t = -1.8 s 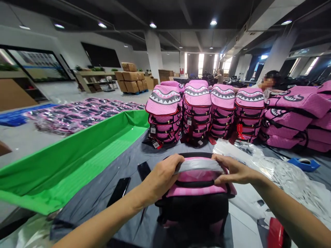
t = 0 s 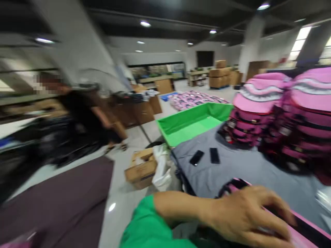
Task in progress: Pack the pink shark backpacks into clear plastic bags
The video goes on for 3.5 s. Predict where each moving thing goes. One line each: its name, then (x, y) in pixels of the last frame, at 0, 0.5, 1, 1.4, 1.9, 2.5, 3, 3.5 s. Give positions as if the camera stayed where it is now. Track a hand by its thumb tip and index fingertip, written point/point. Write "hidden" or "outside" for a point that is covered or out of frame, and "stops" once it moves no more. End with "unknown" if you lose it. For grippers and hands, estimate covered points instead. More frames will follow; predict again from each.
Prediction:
pink shark backpack: (269, 217) (273, 231) (277, 245) (295, 239) (288, 238) (297, 225) (302, 237) (330, 238)
white tissue paper wrap: hidden hidden outside outside outside outside (313, 244) outside

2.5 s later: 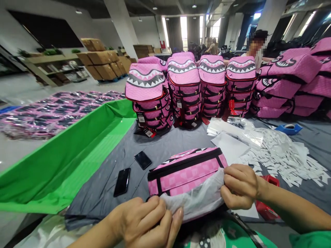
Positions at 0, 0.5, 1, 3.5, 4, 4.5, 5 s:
pink shark backpack: (187, 180) (189, 188) (194, 178) hidden hidden (185, 161) (177, 186)
white tissue paper wrap: (195, 200) (194, 186) (204, 162) hidden hidden (176, 143) (181, 152)
left hand: (189, 194)/(181, 191) (222, 176)/(196, 184) (208, 178)/(195, 181) unknown
right hand: (224, 184)/(226, 192) (224, 170)/(223, 175) (224, 165)/(218, 152) (284, 212)/(279, 214) (277, 212)/(278, 217) (238, 171)/(238, 181) (196, 133)/(200, 142)

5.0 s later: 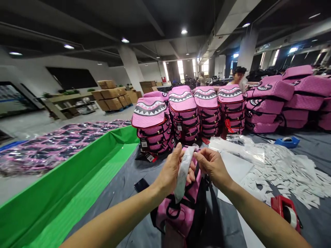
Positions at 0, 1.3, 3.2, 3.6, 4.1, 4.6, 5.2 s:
pink shark backpack: (181, 207) (184, 205) (181, 173) stops
white tissue paper wrap: (183, 172) (185, 175) (173, 148) stops
white tissue paper sheet: hidden hidden (253, 231) (244, 207) (227, 211) (216, 227) (180, 190)
left hand: (184, 144)/(194, 158) (201, 157)/(197, 158) (237, 232)/(244, 211) (248, 217)/(243, 206) (195, 211)/(190, 202) (167, 190)/(165, 193) (175, 200)/(178, 192)
right hand: (194, 153)/(199, 161) (195, 158)/(196, 164) (254, 218)/(255, 223) (244, 212)/(243, 205) (229, 195)/(227, 194) (212, 215)/(219, 214) (185, 170)/(192, 172)

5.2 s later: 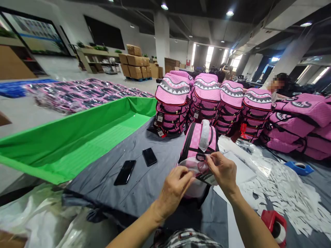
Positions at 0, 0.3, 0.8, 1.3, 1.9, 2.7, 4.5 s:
white tissue paper sheet: (199, 169) (198, 176) (202, 183) (200, 172) (189, 167) (188, 163) (198, 180)
left hand: (191, 176)/(195, 171) (191, 159)/(192, 155) (187, 156)/(185, 164) (183, 145)/(180, 150) (187, 152)/(183, 153) (183, 152)/(185, 153) (202, 160)/(197, 166)
right hand: (207, 155)/(208, 159) (204, 154)/(206, 158) (205, 156)/(212, 165) (197, 146)/(204, 152) (193, 155)/(184, 154) (189, 150)/(183, 148) (224, 182)/(220, 180)

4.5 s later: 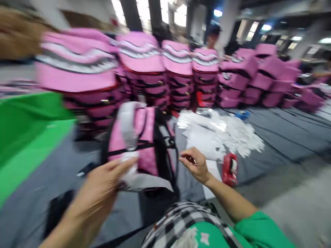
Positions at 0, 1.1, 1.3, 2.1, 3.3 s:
pink shark backpack: (142, 148) (145, 142) (146, 141) (106, 155) (95, 160)
white tissue paper sheet: (141, 178) (138, 168) (137, 166) (130, 165) (136, 187)
right hand: (180, 159)/(178, 158) (222, 181)/(227, 188) (211, 164)/(215, 172) (134, 146)/(137, 148) (112, 158)/(129, 174)

